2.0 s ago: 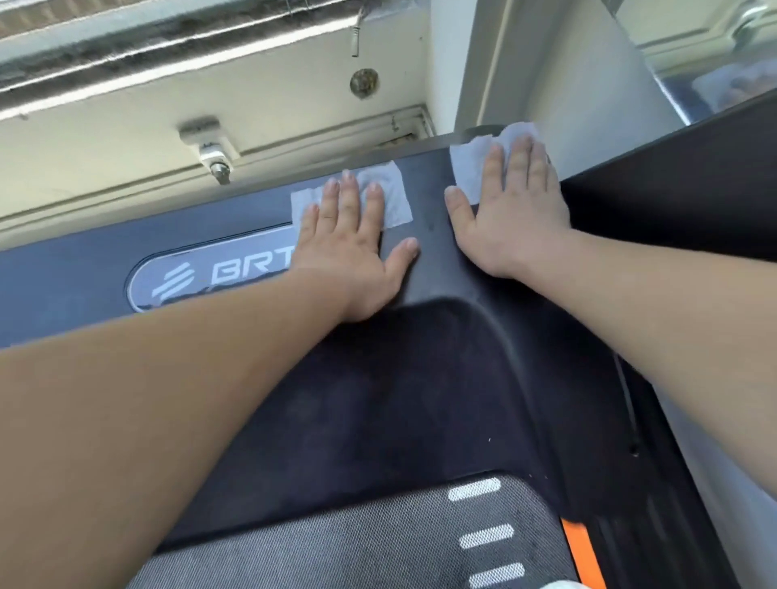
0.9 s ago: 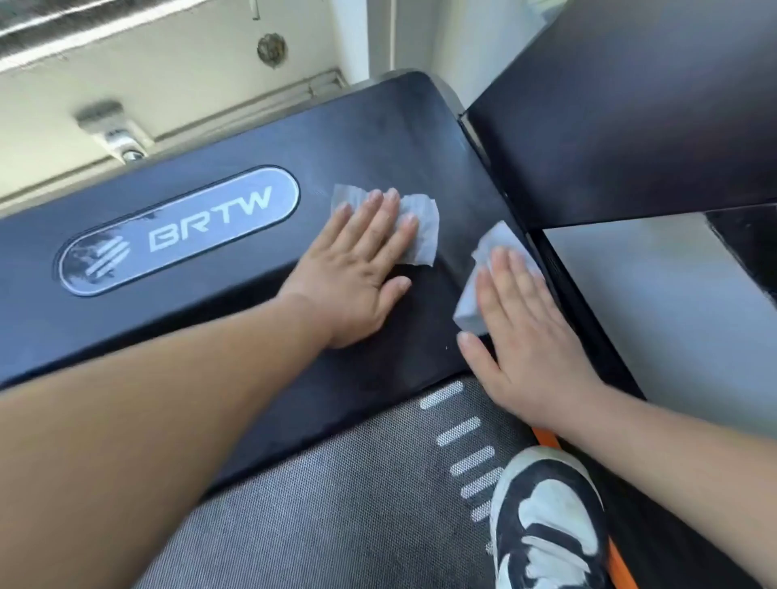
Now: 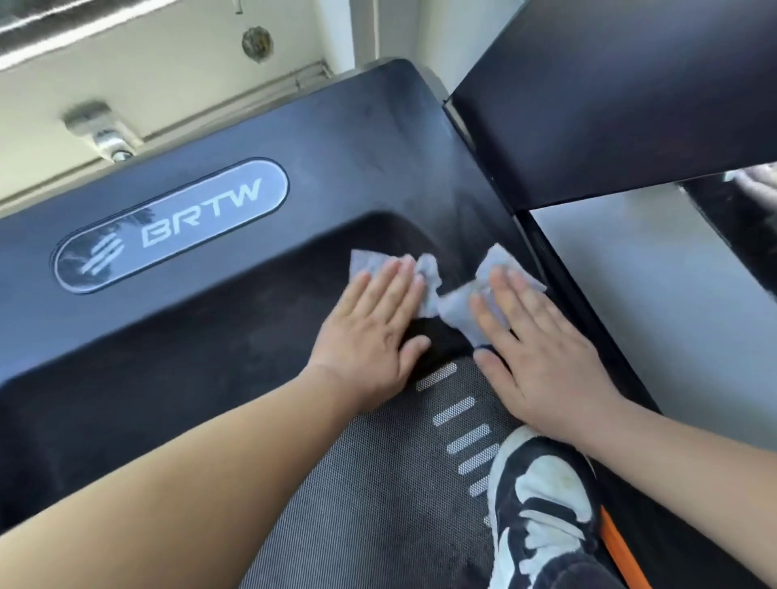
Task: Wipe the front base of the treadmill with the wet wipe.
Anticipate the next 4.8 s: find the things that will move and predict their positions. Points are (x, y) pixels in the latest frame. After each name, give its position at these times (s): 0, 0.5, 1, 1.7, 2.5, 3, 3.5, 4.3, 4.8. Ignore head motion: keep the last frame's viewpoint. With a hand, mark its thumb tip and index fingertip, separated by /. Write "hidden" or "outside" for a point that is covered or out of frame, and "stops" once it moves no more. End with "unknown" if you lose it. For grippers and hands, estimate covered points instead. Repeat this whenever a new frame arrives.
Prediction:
white wet wipe: (395, 279) (416, 151) (486, 251) (384, 307) (167, 363) (154, 436) (247, 445) (131, 452) (24, 407)
white wet wipe: (488, 295) (481, 214) (538, 282) (447, 322) (383, 291) (269, 330) (300, 410) (201, 419) (168, 337)
left hand: (423, 336)/(412, 275) (451, 168)/(433, 131) (522, 308)/(516, 248) (386, 366)/(389, 296) (209, 441)/(183, 366) (199, 499)/(158, 429) (272, 517)/(264, 435) (179, 523)/(144, 456) (98, 440)/(17, 394)
right hand: (481, 346)/(487, 289) (465, 260)/(483, 210) (529, 333)/(546, 275) (424, 370)/(447, 311) (369, 361)/(381, 295) (264, 397)/(269, 330) (343, 457)/(304, 412) (220, 478)/(200, 419) (208, 384)/(165, 326)

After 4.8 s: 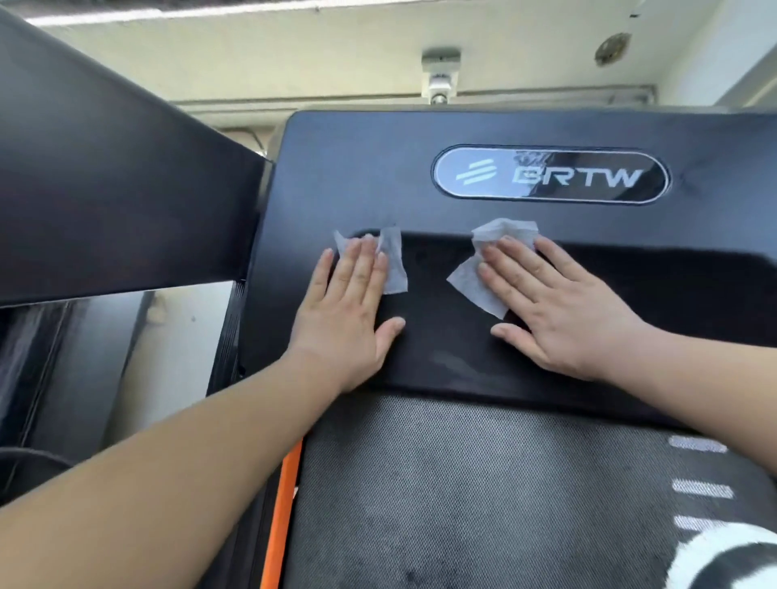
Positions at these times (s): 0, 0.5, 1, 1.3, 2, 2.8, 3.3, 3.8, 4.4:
white wet wipe: (373, 257) (472, 211) (494, 152) (333, 145) (731, 124) (677, 291) (680, 307) (761, 403) outside
white wet wipe: (490, 264) (642, 250) (609, 148) (494, 124) outside outside outside outside outside
left hand: (399, 312)/(373, 246) (489, 268)/(473, 204) (519, 187)/(504, 143) (381, 168)/(334, 142) (773, 175)/(746, 123) (644, 317)/(673, 287) (667, 356)/(687, 299) (740, 440)/(769, 409) outside
right hand: (498, 319)/(492, 254) (583, 309)/(610, 250) (566, 169)/(584, 141) (479, 148)/(474, 126) outside outside outside outside outside

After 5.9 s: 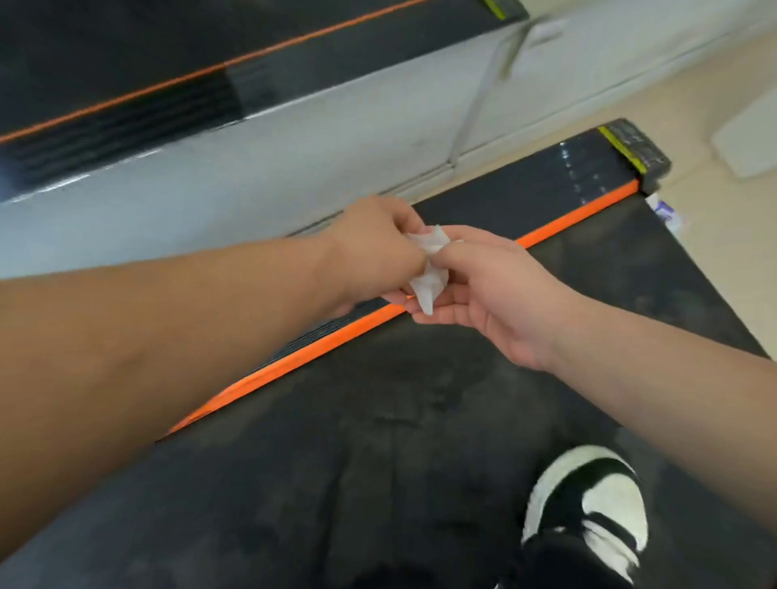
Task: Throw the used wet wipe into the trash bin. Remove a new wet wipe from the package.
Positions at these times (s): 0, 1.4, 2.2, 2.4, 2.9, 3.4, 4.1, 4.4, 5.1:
white wet wipe: (429, 265) (723, 114) outside outside outside outside outside hidden hidden
white wet wipe: (430, 274) (723, 123) outside outside outside outside outside hidden hidden
left hand: (422, 263)/(431, 253) (708, 92)/(741, 82) outside outside outside outside outside outside outside
right hand: (429, 258)/(415, 252) (713, 124)/(689, 131) outside outside outside outside outside outside outside

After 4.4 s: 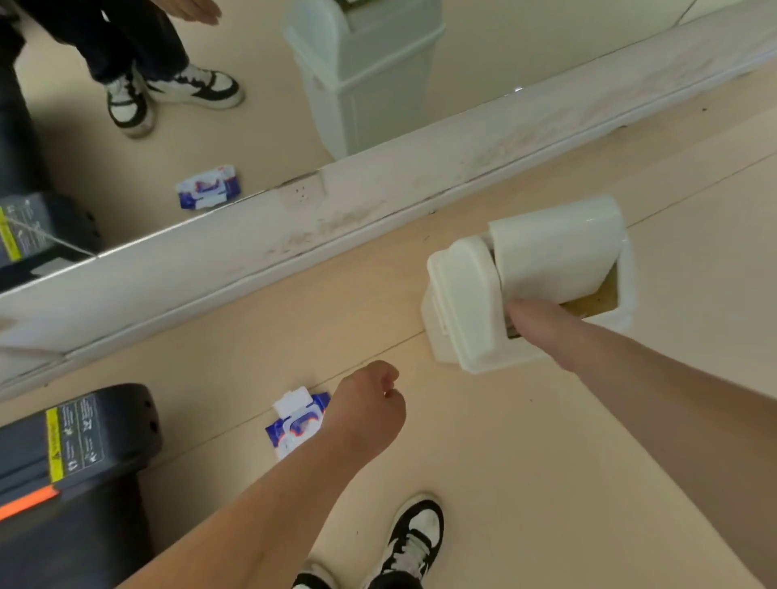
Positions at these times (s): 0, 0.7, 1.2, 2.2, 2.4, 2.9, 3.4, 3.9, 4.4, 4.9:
white trash bin swing lid: (556, 255) (459, 320) hidden hidden hidden hidden hidden hidden hidden hidden
blue and white wet wipe package: (299, 423) (299, 423) (310, 417) (291, 432) (292, 433) (292, 433) (290, 433) (293, 437) (301, 434) (299, 434)
folded white wet wipe: hidden hidden hidden hidden hidden hidden hidden hidden (282, 436) (263, 430)
left hand: (386, 388)/(400, 372) (294, 494)/(300, 470) (287, 438)/(293, 433) (283, 440)/(287, 438) (285, 440)/(289, 443) (287, 442)/(279, 435) (278, 444)/(277, 438) (288, 441)/(283, 435) (284, 436)/(275, 431) (260, 430)/(260, 435)
right hand: (507, 298)/(512, 314) (301, 448)/(303, 455) (307, 424)/(299, 404) (300, 443)/(307, 422) (300, 443)/(308, 424) (295, 449)/(294, 419) (294, 453)/(290, 419) (294, 456)/(281, 421) (294, 454)/(280, 419) (304, 449)/(287, 416)

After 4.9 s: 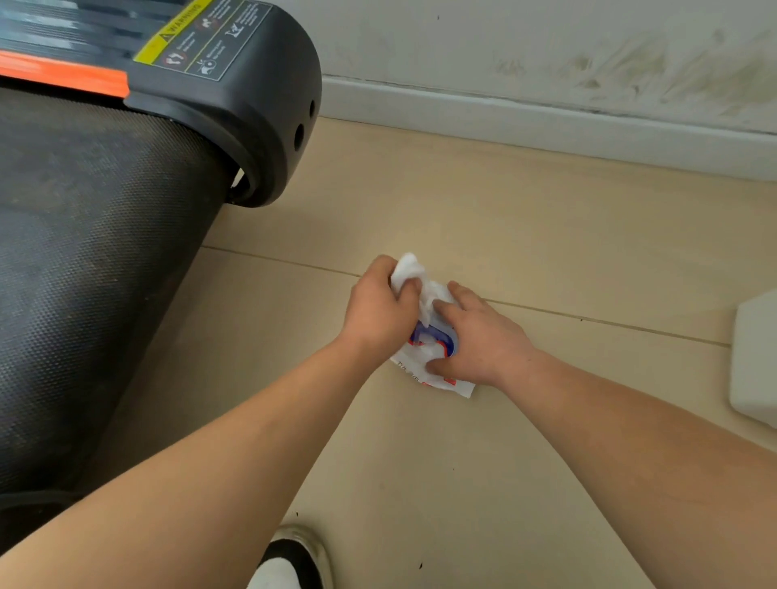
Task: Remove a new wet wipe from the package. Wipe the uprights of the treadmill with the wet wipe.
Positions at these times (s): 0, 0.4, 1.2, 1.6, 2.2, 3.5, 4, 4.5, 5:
blue and white wet wipe package: (430, 344) (431, 344) (432, 324) (429, 331) (436, 328) (465, 312) stops
folded white wet wipe: (413, 283) (396, 312) (426, 329) (426, 331) (436, 338) hidden hidden hidden hidden
left hand: (408, 280)/(404, 286) (395, 322)/(394, 321) (427, 330)/(427, 339) (419, 336)/(423, 353) (428, 346)/(433, 325) unknown
right hand: (431, 366)/(435, 305) (422, 338)/(472, 315) (443, 321)/(468, 299) (450, 329)/(464, 308) (464, 329)/(471, 313) unknown

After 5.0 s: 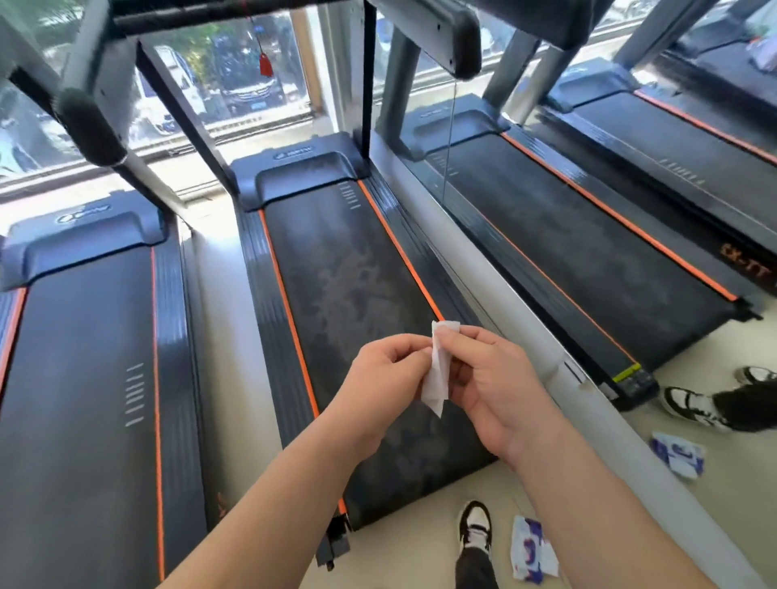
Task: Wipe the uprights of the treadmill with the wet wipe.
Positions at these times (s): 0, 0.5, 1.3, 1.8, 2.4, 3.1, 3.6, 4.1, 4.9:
folded white wet wipe: (439, 366) (463, 256) (351, 168) (296, 53) (260, 24) (285, 98) (309, 154) (321, 156) (336, 147)
left hand: (431, 350)/(453, 350) (463, 220)/(476, 236) (328, 155)/(340, 162) (287, 47)/(288, 51) (240, 18)/(245, 21) (270, 92)/(273, 99) (302, 154)/(304, 154) (315, 153)/(319, 151) (331, 145)/(336, 145)
right hand: (440, 331)/(432, 335) (462, 224)/(451, 232) (366, 147)/(360, 151) (297, 43)/(304, 55) (272, 19)/(277, 14) (295, 86)/(291, 97) (314, 147)/(311, 148) (325, 149)/(323, 151) (346, 142)/(345, 142)

